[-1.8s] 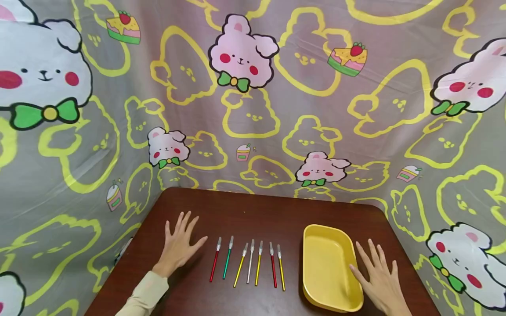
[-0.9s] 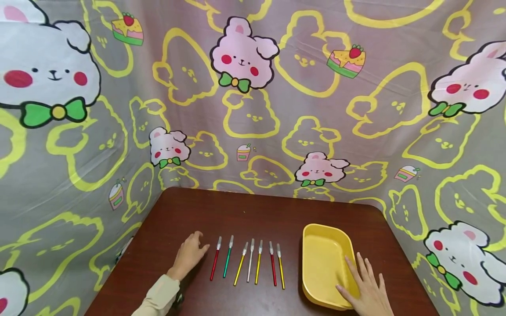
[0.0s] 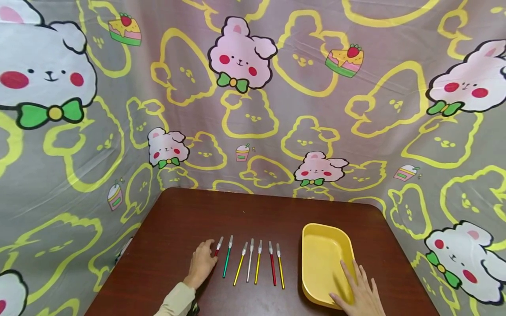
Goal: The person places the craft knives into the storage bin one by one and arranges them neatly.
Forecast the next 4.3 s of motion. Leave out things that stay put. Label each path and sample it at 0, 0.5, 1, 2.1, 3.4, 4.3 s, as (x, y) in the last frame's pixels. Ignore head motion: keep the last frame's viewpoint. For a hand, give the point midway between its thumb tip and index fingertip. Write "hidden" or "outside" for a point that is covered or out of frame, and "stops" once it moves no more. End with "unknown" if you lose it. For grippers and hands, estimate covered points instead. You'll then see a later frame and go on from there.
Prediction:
red craft knife: (216, 257) (213, 256) (212, 257) (222, 245) (282, 252) (328, 271)
left hand: (214, 251) (213, 250) (213, 250) (222, 245) (283, 251) (328, 268)

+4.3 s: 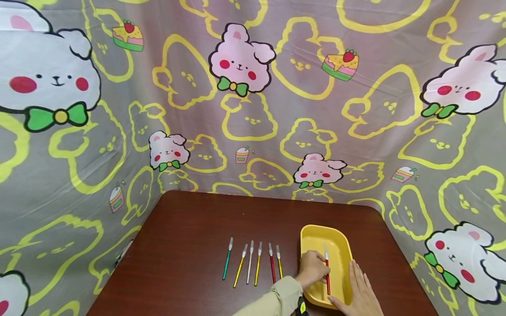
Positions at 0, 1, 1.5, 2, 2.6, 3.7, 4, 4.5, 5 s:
red craft knife: (327, 271) hidden hidden (337, 282) stops

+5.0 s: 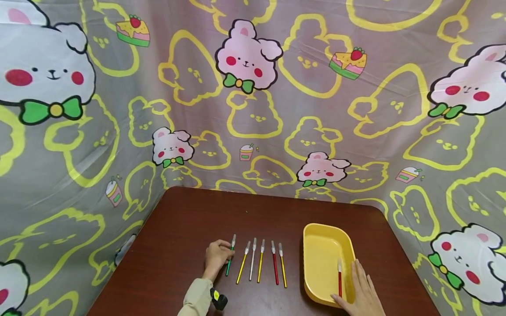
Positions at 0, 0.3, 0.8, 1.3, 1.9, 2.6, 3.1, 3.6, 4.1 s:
green craft knife: (230, 255) (230, 255) (231, 256) (230, 254) (231, 248) (243, 244) (260, 243) (288, 245) (310, 253)
left hand: (232, 250) (232, 252) (230, 254) (231, 255) (231, 248) (244, 243) (261, 243) (288, 247) (311, 253)

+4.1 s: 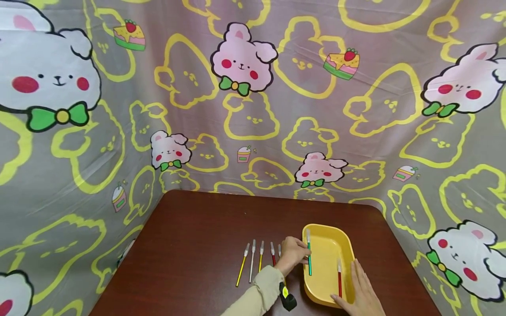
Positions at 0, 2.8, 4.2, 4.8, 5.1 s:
green craft knife: (309, 253) (337, 278) stops
left hand: (310, 253) (337, 267) (272, 253) (251, 255) (244, 260)

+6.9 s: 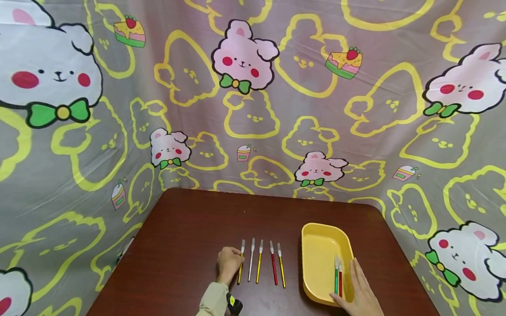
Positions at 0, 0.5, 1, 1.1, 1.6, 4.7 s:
gold craft knife: (240, 262) (252, 254) (272, 253) (279, 253) (300, 254) (333, 277)
left hand: (242, 258) (253, 251) (272, 250) (279, 250) (300, 250) (338, 266)

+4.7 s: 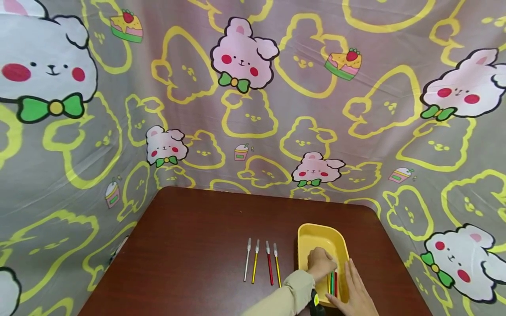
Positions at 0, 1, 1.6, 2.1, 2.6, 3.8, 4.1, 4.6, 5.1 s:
silver craft knife: (247, 260) (247, 260) (247, 260) (247, 260) (250, 260) (249, 259) (248, 258) (254, 252) (265, 250)
left hand: (334, 267) (297, 249) (265, 249) (251, 250) (250, 258) (249, 257) (249, 256) (254, 250) (264, 249)

